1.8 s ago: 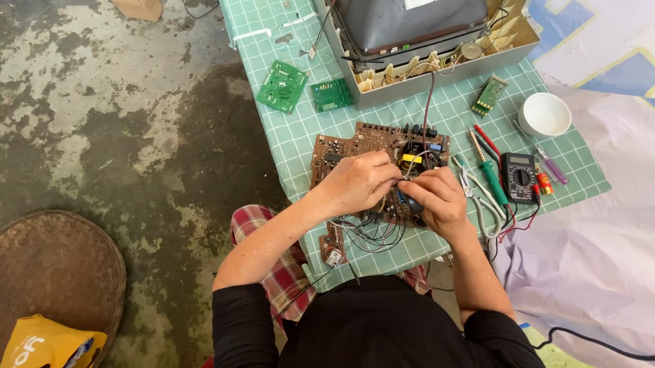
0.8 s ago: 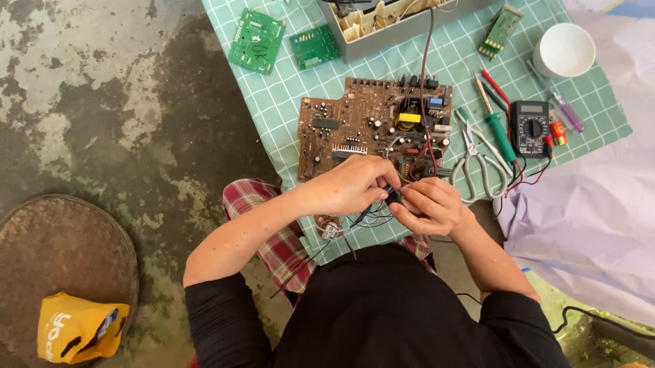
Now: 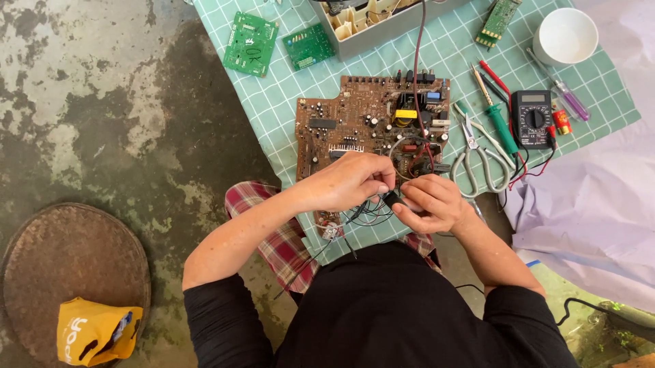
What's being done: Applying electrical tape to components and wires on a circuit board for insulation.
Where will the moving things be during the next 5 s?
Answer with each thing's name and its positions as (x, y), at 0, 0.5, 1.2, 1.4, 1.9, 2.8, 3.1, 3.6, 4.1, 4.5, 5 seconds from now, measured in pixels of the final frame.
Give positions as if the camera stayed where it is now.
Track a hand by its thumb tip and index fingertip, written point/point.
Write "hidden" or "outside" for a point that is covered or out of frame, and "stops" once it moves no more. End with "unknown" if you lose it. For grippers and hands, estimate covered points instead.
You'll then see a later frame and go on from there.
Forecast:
roll of black electrical tape: (394, 199) (406, 205) (407, 208) (404, 212) (440, 194) (403, 203) (404, 194) (400, 189) (402, 189) (423, 170) (402, 149)
beige wire: hidden hidden hidden (384, 165) (384, 165) (395, 158) (408, 156) (400, 157) (400, 159) (403, 164) (411, 174)
grey wire: (398, 145) (401, 146) (404, 146) (388, 131) (373, 103) (386, 106) stops
left hand: (383, 185)/(388, 191) (393, 188)/(399, 192) (398, 199)/(400, 189) (377, 163)/(385, 158) (349, 125)/(362, 113) (379, 169)/(394, 152) (396, 164)/(405, 153) (389, 165)/(393, 155) (390, 171)/(396, 163) (386, 171)/(399, 167) (403, 174)/(402, 173)
right hand: (398, 199)/(392, 211) (405, 204)/(408, 191) (402, 198)/(402, 201) (404, 205)/(405, 208) (444, 182)/(447, 172) (403, 194)/(399, 182) (412, 185)/(406, 181) (413, 186)/(403, 182) (415, 185)/(405, 182) (416, 159)/(416, 148) (406, 146)/(406, 139)

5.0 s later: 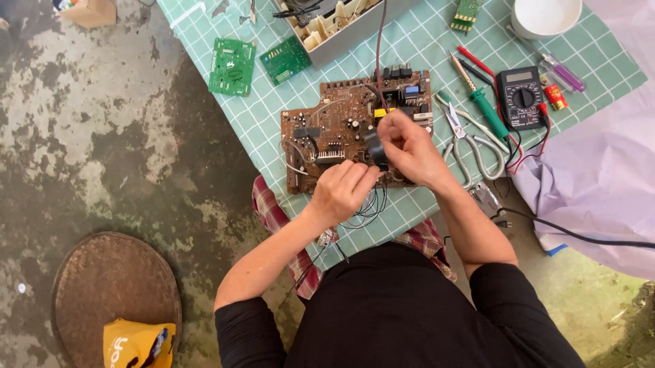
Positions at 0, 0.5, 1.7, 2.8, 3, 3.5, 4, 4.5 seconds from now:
roll of black electrical tape: (376, 147) (381, 130) (394, 147) (391, 163) (397, 172) (392, 143) (375, 159) (381, 155)
left hand: (376, 172)/(375, 171) (374, 149)/(374, 150) (380, 170)/(377, 167) (387, 149)/(383, 151) (378, 158)/(383, 158) (385, 162)/(386, 151) (374, 158)/(366, 161) (379, 153)/(378, 170)
right hand: (380, 144)/(377, 136) (397, 148)/(394, 141) (392, 139)/(395, 124) (389, 169)/(379, 163) (398, 162)/(393, 149) (382, 138)/(374, 138) (391, 158)/(387, 134) (391, 161)/(382, 155)

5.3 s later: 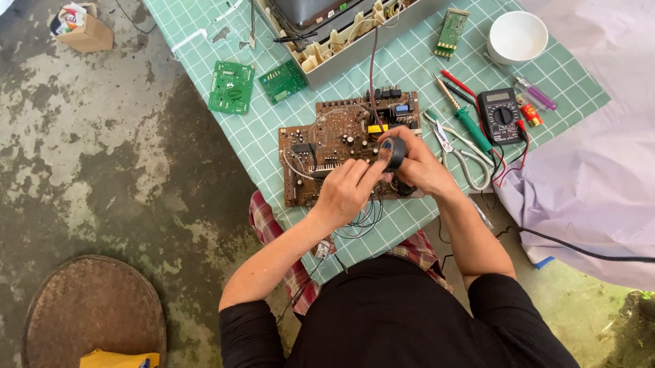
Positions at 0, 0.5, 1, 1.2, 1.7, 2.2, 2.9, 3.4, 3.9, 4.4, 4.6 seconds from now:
roll of black electrical tape: (392, 153) (372, 167) (379, 183) (384, 187) (382, 169) (398, 156) (381, 192) (376, 175) (391, 166) (430, 179) (409, 188)
beige wire: hidden hidden hidden hidden hidden (389, 177) (375, 181) (373, 180) (371, 180) (352, 180) (347, 182)
left hand: (385, 174)/(384, 165) (373, 162)/(365, 167) (378, 164)/(370, 170) (380, 166)/(373, 171) (381, 170)/(371, 175) (382, 181)/(381, 180) (383, 181)/(381, 181) (375, 181)/(379, 186) (371, 185)/(370, 185) (340, 207)/(349, 177) (332, 214)/(344, 178)
right hand: (382, 151)/(380, 140) (395, 171)/(389, 163) (393, 180)/(382, 174) (396, 189)/(385, 181) (389, 189)/(380, 185) (397, 168)/(396, 166) (388, 204)/(381, 193) (389, 161)/(370, 162) (403, 184)/(410, 167) (443, 194)/(440, 180) (422, 200)/(413, 190)

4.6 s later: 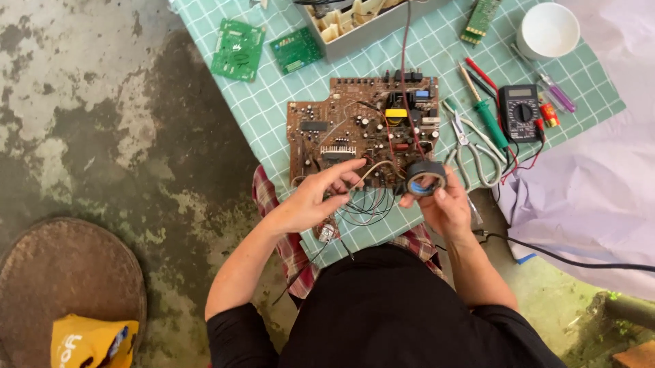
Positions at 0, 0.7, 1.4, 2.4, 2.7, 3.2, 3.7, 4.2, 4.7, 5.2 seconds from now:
roll of black electrical tape: (426, 179) (411, 171) (410, 178) (375, 167) (369, 170) (381, 149) (347, 145) (344, 176) (380, 178) (360, 142)
beige wire: (372, 168) (371, 211) (334, 252) stops
grey wire: (342, 121) (342, 121) (342, 121) (362, 141) (360, 138) (362, 124) (359, 163) (350, 148) (360, 149) (363, 166)
left hand: (345, 199)/(362, 162) (354, 217)/(367, 220) (342, 163)/(334, 141) (348, 158)/(344, 131) (350, 155)/(353, 140) (348, 169)/(353, 169) (349, 168)/(356, 162) (334, 151)/(339, 145) (347, 158)/(353, 157) (356, 169)/(359, 168)
right hand: (439, 193)/(430, 181) (428, 180)/(415, 158) (423, 190)/(410, 171) (365, 175)/(370, 167) (363, 179)/(368, 169) (380, 172)/(384, 156) (347, 137)/(360, 161) (371, 145)/(356, 136) (366, 167)/(363, 156) (335, 141)/(326, 128)

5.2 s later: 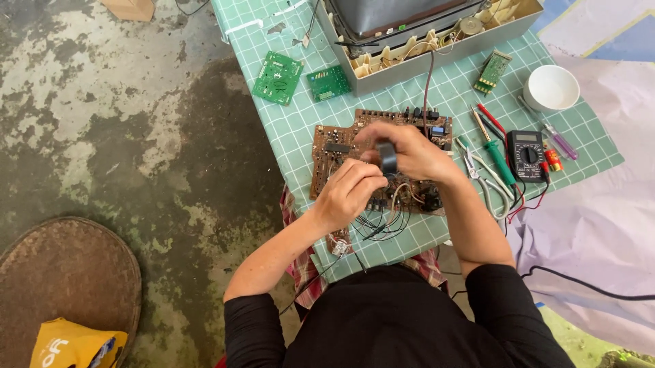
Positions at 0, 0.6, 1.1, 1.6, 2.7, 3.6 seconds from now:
roll of black electrical tape: (387, 158) (376, 156) (368, 175) (398, 159) (374, 153) (386, 129)
grey wire: (389, 179) (383, 167) (373, 159) (382, 162) (381, 145) (398, 150)
left hand: (382, 181)/(385, 181) (372, 161)/(379, 163) (364, 164)/(365, 160) (376, 165)/(379, 160) (366, 142)/(370, 141) (377, 149)/(386, 147)
right hand: (364, 155)/(357, 144) (368, 151)/(348, 137) (380, 170)/(368, 161) (395, 152)/(394, 153) (387, 149)/(373, 151) (380, 133)/(382, 127)

